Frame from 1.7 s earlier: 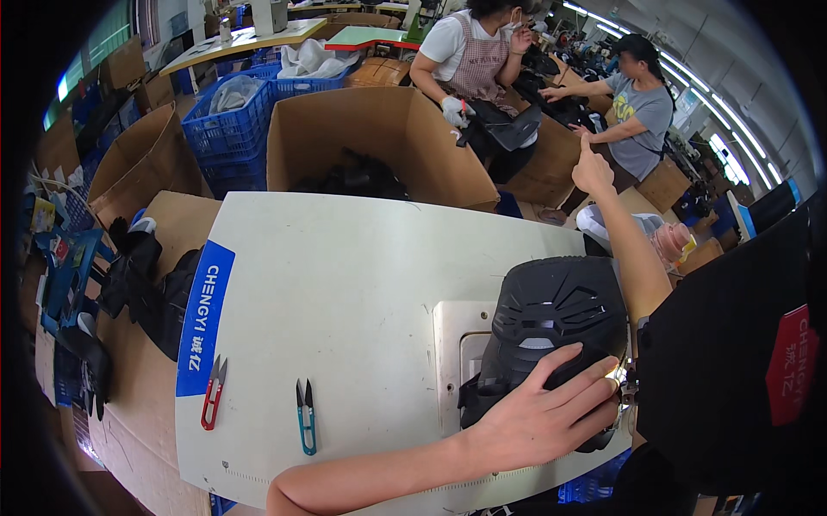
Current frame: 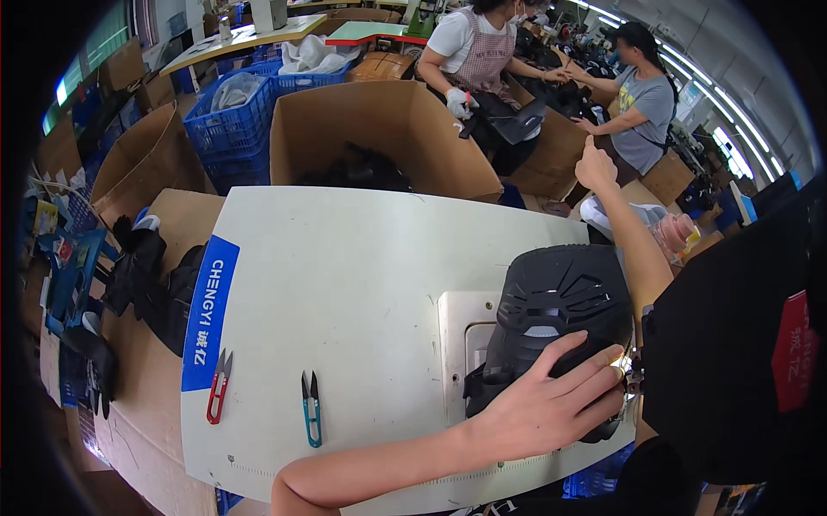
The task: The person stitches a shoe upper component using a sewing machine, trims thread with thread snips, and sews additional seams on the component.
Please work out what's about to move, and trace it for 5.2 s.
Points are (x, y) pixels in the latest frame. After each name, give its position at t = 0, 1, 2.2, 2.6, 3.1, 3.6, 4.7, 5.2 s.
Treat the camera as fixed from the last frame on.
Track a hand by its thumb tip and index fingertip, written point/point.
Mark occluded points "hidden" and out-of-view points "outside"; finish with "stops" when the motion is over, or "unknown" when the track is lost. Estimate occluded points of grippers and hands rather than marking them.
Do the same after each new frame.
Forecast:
black shoe upper: (558, 332) (556, 337) (552, 410) (550, 413) (528, 406) (530, 411) (536, 405) (548, 421)
left hand: (593, 407)/(617, 389) (583, 400)/(613, 388) (524, 402)/(565, 383) (528, 399)/(557, 384) (525, 394)/(543, 385) (525, 383)/(534, 389) (550, 396)/(562, 378) (550, 429)/(583, 416)
right hand: (583, 163)/(591, 136) (597, 171)/(606, 140) (577, 409)/(579, 389) (573, 405)/(579, 393) (549, 384)/(566, 369) (541, 404)/(565, 370) (548, 391)/(561, 345) (554, 391)/(563, 345)

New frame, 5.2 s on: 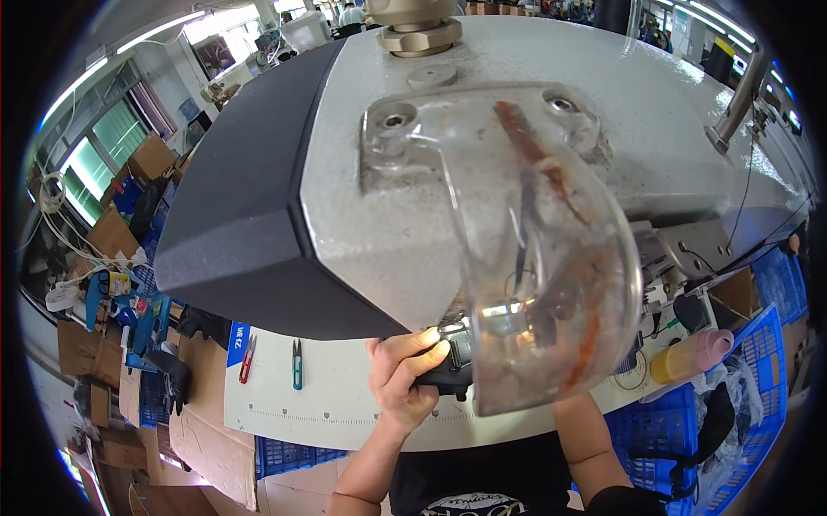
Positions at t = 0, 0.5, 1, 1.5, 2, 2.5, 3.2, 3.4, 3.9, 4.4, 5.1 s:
black shoe upper: (450, 364) (427, 357) (430, 352) (429, 348) (430, 349) (431, 335) (314, 387) (312, 405) (460, 405) (442, 383) (443, 386)
left hand: (427, 364)/(441, 347) (421, 344)/(421, 335) (410, 344)/(427, 326) (418, 330)/(423, 327) (412, 326)/(417, 328) (405, 326)/(415, 312) (263, 386)/(243, 353) (217, 395)/(161, 359) (424, 352)/(425, 315) (411, 294)/(418, 290) (403, 285)/(410, 280)
right hand: (477, 341)/(489, 298) (476, 349)/(491, 304) (471, 345)/(488, 300) (474, 339)/(489, 301) (480, 338)/(491, 316) (462, 333)/(468, 324) (381, 433)/(370, 421) (361, 469)/(347, 458) (490, 373)/(488, 368) (482, 362)/(481, 343) (472, 377)/(472, 363)

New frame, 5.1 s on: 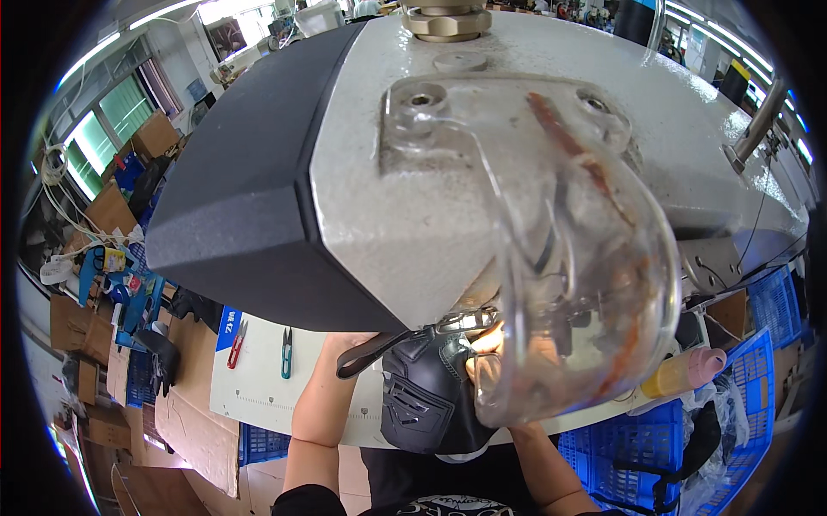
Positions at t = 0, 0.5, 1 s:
left hand: (400, 280)/(407, 276) (399, 275)/(406, 270) (396, 261)/(403, 254)
right hand: (463, 378)/(464, 364) (467, 366)/(469, 355) (465, 355)/(468, 359)

